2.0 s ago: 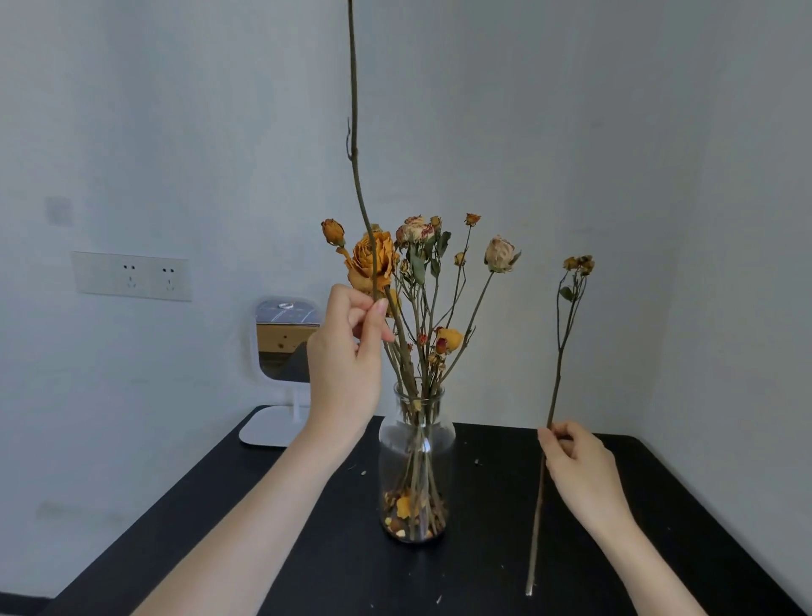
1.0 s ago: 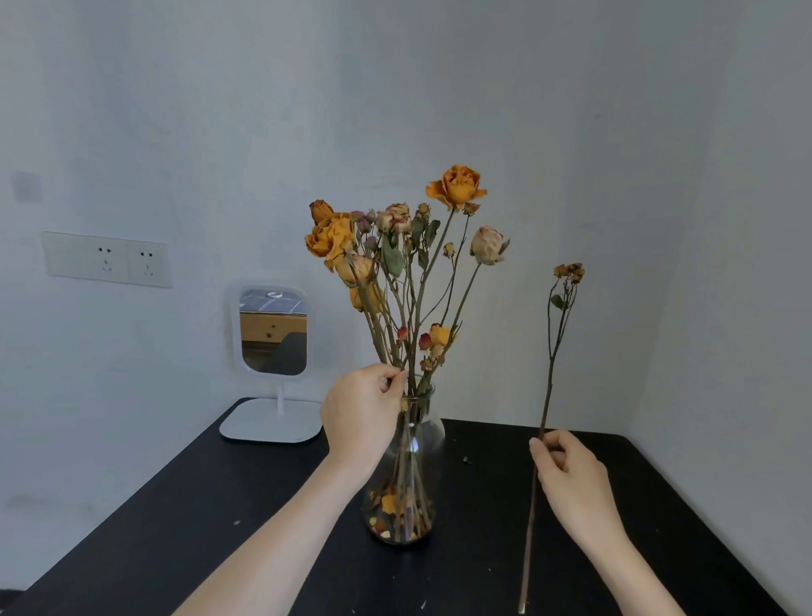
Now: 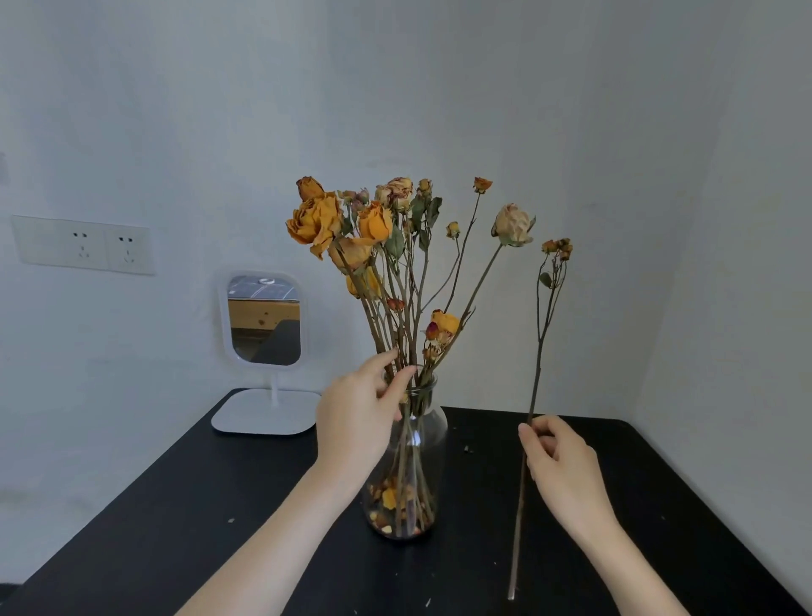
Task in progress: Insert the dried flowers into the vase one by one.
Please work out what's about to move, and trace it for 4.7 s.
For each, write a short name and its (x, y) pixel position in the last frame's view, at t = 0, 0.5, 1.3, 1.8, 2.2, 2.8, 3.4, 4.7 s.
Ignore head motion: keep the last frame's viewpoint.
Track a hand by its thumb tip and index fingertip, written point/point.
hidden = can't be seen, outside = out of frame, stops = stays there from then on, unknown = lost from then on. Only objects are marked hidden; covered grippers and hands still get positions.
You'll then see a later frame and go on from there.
branched dried stem with small orange buds: (533, 400) (614, 276) (661, 213) (598, 202) (505, 217) (492, 240) (447, 321) hidden
short dried twig with tiny buds: hidden (588, 509) (588, 509) (588, 509) hidden hidden hidden (624, 553)
bunch of dried roses: (403, 298) (407, 296) (399, 299) (405, 296) (419, 298) (419, 297) (416, 297) (424, 294)
left hand: (412, 367)/(404, 349) (446, 392)/(387, 351) (429, 409)/(384, 345) (433, 410)/(391, 352) (441, 414)/(407, 355) (433, 413)/(400, 354) (432, 417)/(402, 363) (437, 411)/(414, 374)
right hand: (520, 425)/(519, 424) (544, 348)/(531, 356) (539, 298)/(520, 305) (495, 304)/(478, 310) (449, 319)/(440, 330) (425, 342)/(428, 354) (416, 345)/(418, 362) (621, 569)/(640, 557)

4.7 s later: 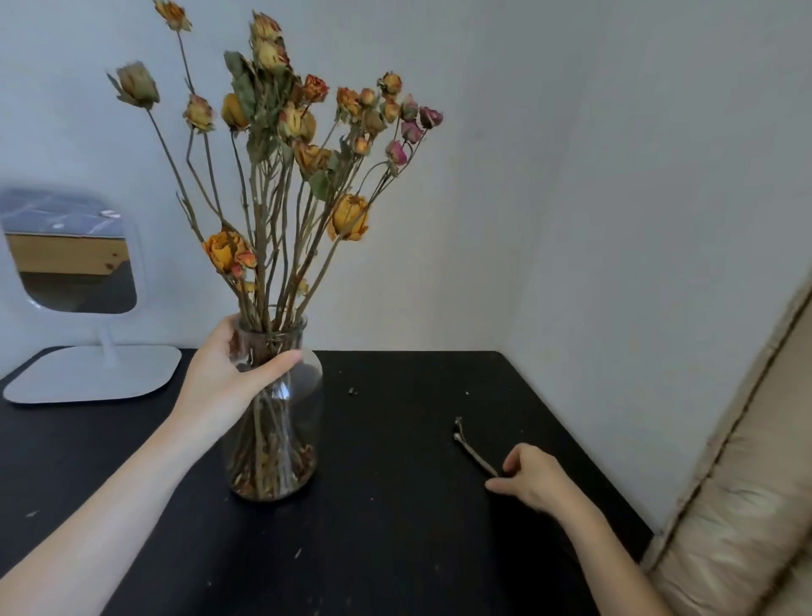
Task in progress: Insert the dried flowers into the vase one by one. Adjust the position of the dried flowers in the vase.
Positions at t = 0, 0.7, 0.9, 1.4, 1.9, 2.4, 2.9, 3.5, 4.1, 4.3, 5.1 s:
clear glass vase: (273, 417) (272, 416) (269, 419) (264, 415) (261, 418) (261, 418) (260, 418) (249, 428) (250, 421) stops
short dried twig with tiny buds: (488, 467) (419, 350) (393, 287) (319, 231) (272, 299) (261, 316) (257, 325) hidden hidden hidden hidden
bunch of dried roses: (279, 216) (284, 220) (287, 223) (291, 225) (288, 225) (289, 224) (290, 223) (288, 228) (288, 202) (288, 224) (289, 216)
left hand: (302, 356)/(275, 316) (303, 353)/(273, 315) (303, 353)/(273, 313) (302, 351)/(270, 310) (303, 351)/(273, 313) (302, 350)/(271, 312) (301, 352)/(271, 313) (287, 362)/(268, 310) (260, 285)/(276, 278) (244, 298)/(250, 267) (267, 305)/(277, 300)
right hand: (485, 482)/(501, 468) (413, 368)/(414, 371) (378, 304)/(373, 302) (325, 249)/(324, 239) (273, 309)/(280, 304) (264, 303)/(278, 299) (268, 312)/(274, 307) (311, 337)/(321, 317) (271, 291)/(269, 279) (279, 300)/(294, 259) (264, 308)/(261, 303)

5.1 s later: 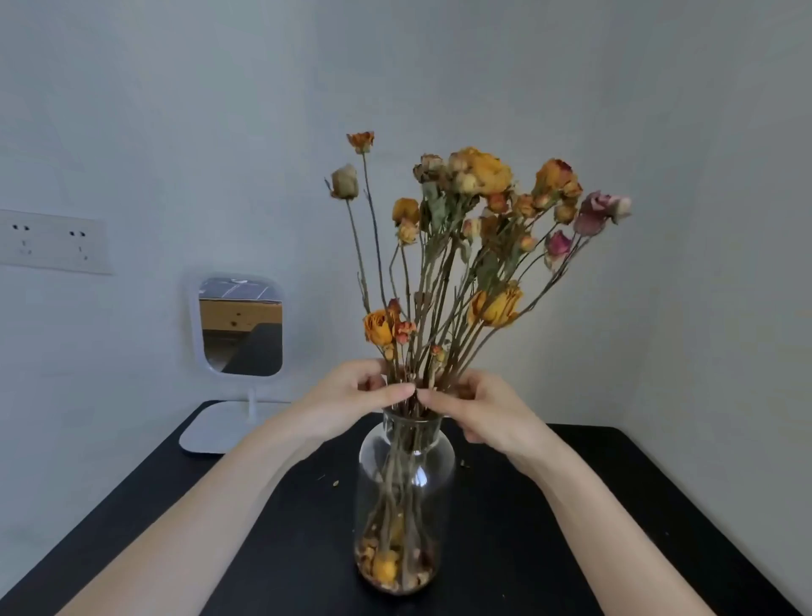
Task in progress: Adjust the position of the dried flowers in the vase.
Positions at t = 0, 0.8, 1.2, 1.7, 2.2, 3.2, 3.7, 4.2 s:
bunch of dried roses: (438, 305) (435, 309) (436, 309) (441, 296) (447, 283) (442, 296) (439, 304) (438, 308)
left hand: (416, 386)/(422, 380) (404, 485)/(391, 416) (418, 538)/(398, 429) (402, 357)/(416, 345) (416, 357)/(427, 349) (415, 366)/(429, 372) (384, 443)/(388, 411) (432, 539)/(390, 429)
right hand: (416, 389)/(410, 383) (409, 447)/(409, 419) (402, 453)/(406, 423) (423, 384)/(415, 375) (430, 377)/(422, 361) (425, 389)/(423, 374) (407, 432)/(412, 403) (393, 440)/(406, 408)

